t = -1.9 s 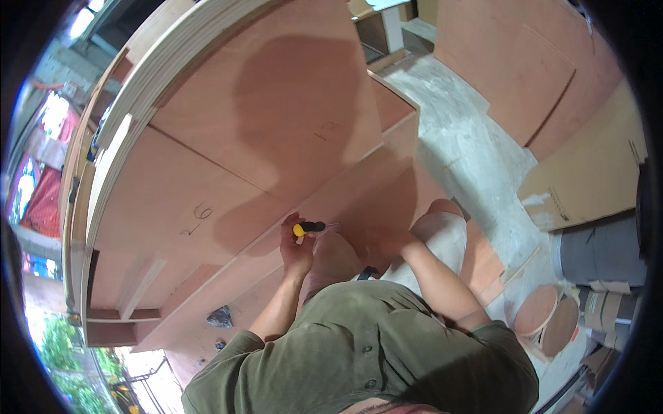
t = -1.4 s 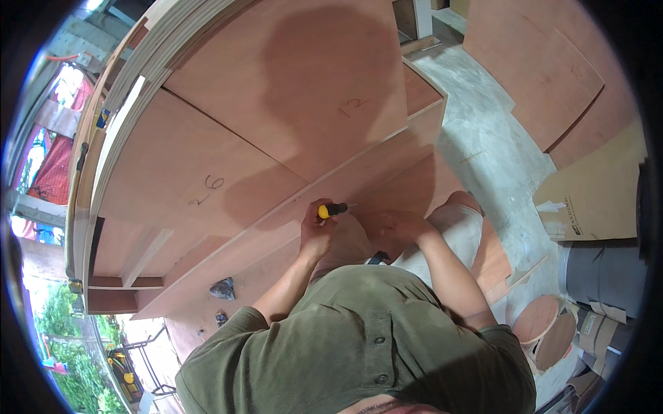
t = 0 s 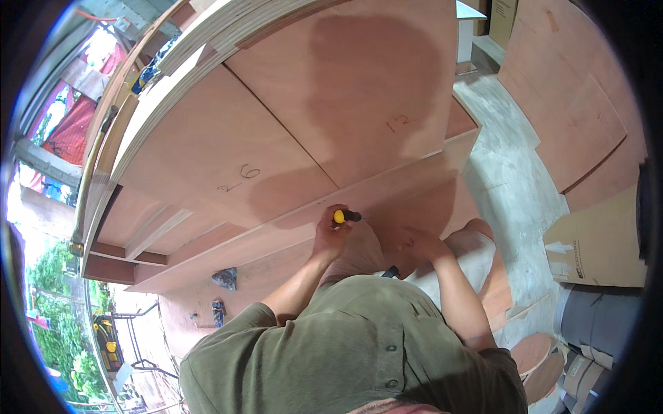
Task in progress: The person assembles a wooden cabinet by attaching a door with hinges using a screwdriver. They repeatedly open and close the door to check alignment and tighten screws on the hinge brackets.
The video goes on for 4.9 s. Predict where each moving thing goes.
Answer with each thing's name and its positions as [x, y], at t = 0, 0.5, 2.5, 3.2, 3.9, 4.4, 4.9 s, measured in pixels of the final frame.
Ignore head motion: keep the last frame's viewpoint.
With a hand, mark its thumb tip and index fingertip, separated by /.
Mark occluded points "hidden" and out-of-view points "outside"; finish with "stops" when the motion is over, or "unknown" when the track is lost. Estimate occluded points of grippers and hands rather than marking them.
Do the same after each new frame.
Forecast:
yellow and black screwdriver: [349, 215] [350, 216] [344, 219] [319, 238] [323, 216] [297, 237] [298, 224]
plywood cabinet door marked 12: [350, 91] [350, 91] [350, 91] [350, 91] [358, 88] [362, 87] [420, 127]
plywood cabinet door marked 26: [223, 157] [223, 157] [241, 154] [250, 161] [275, 139] [264, 166] [249, 165]
left hand: [352, 223]/[346, 208] [350, 222]/[344, 207] [352, 226]/[346, 199] [367, 221]/[364, 199] [370, 189]/[362, 183] [356, 229]/[354, 212] [347, 220]/[347, 209]
right hand: [401, 249]/[402, 230] [402, 250]/[404, 231] [291, 157]/[304, 117] [323, 160]/[306, 141] [324, 113]/[313, 94] [355, 167]/[339, 160] [394, 248]/[387, 223]

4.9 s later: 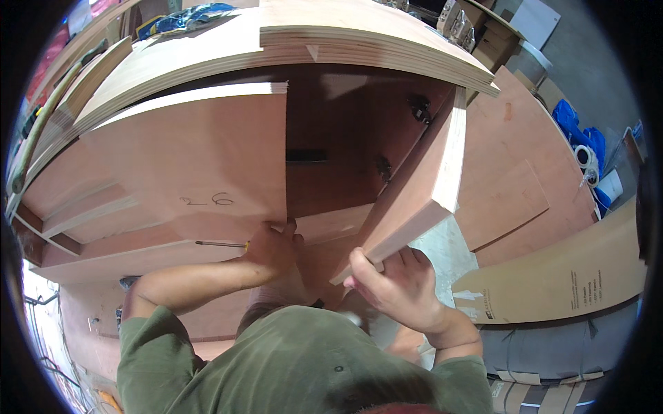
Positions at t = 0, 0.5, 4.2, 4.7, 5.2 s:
yellow and black screwdriver: [238, 245] [330, 220] hidden hidden hidden
plywood cabinet door marked 12: [420, 186] [450, 211] [406, 209] [406, 208] [399, 192]
plywood cabinet door marked 26: [202, 171] [203, 148] stops
left hand: [289, 250]/[290, 239] [343, 233]/[334, 216] unknown
right hand: [359, 278]/[360, 256] [403, 283]/[446, 280] [359, 276]/[364, 284] [359, 276]/[363, 283] [356, 266]/[359, 270]

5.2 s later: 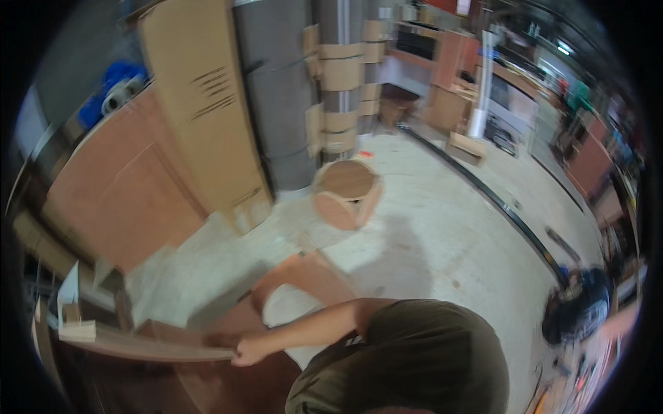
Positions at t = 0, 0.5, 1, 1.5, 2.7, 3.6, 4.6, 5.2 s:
plywood cabinet door marked 12: [150, 352] [155, 281] [158, 275] [155, 278] [156, 278] [157, 275] [156, 278] [156, 269]
right hand: [234, 362]/[239, 355] [242, 347]/[227, 337] [245, 340]/[228, 329] [244, 340]/[225, 328] [239, 339]/[222, 329] [243, 340]/[226, 329] [241, 339]/[223, 328] [241, 335]/[223, 320]

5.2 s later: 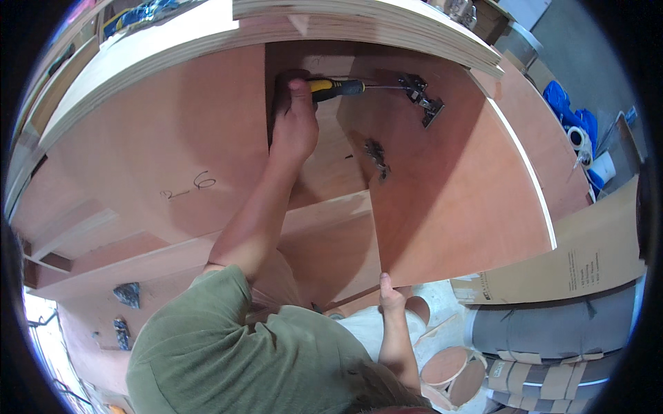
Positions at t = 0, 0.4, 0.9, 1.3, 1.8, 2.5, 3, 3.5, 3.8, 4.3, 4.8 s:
yellow and black screwdriver: [350, 87] [348, 88] [349, 87] [350, 87] [347, 88] [330, 164] [326, 163] [335, 159] [334, 159] [339, 165] [335, 169]
left hand: [300, 82]/[309, 91] [305, 86]/[309, 88] [308, 87]/[308, 81] [304, 85]/[315, 98] [308, 82]/[313, 98] [296, 168]/[299, 168] [290, 164]/[297, 167] [298, 159]/[307, 166] [307, 165]/[307, 163] [318, 169]/[317, 172] [321, 189]/[316, 173]

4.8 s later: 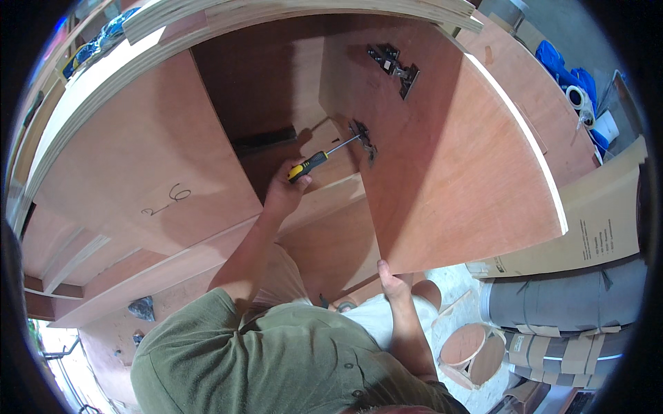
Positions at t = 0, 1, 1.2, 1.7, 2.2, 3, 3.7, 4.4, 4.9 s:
yellow and black screwdriver: [322, 156] [321, 147] [323, 146] [323, 152] [290, 257] [287, 282] [297, 273] [302, 250] [301, 243]
plywood cabinet door marked 12: [461, 178] [463, 170] [463, 172] [456, 179] [416, 164] [312, 139] [314, 119] [316, 113] [316, 113]
left hand: [310, 179]/[303, 163] [311, 159]/[296, 152] [313, 158]/[298, 153] [315, 172]/[299, 157] [280, 267]/[269, 260] [280, 292]/[269, 280] [289, 284]/[279, 272] [288, 265]/[282, 251] [288, 257]/[280, 240]
right hand: [381, 265]/[392, 245] [374, 267]/[384, 252] [371, 268]/[380, 254] [367, 267]/[382, 245] [333, 279]/[351, 242] [319, 252]/[312, 231] [326, 223]/[325, 210] [335, 229]/[333, 214] [337, 225]/[335, 215]

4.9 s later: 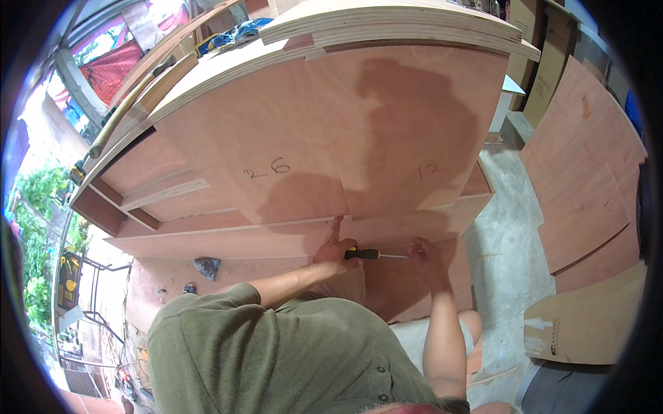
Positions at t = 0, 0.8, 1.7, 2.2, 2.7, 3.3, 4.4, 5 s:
yellow and black screwdriver: [374, 255] [394, 253] [388, 247] [389, 246] [389, 247] [389, 249] hidden hidden
plywood cabinet door marked 26: [254, 145] [254, 145] [254, 145] [254, 145] [254, 145] [254, 145] [256, 148] [273, 162]
left hand: [358, 264]/[357, 247] [373, 261]/[373, 243] [372, 258]/[369, 242] [375, 257]/[371, 241] [371, 259]/[368, 242] [372, 259]/[370, 243] [352, 266]/[360, 246] [358, 229]/[360, 222]
right hand: [413, 251]/[414, 241] [428, 270]/[431, 258] [425, 258]/[427, 248] [426, 255]/[428, 247] [429, 252]/[430, 243] [434, 248]/[433, 240] [331, 197]/[350, 167] [344, 216]/[349, 190]

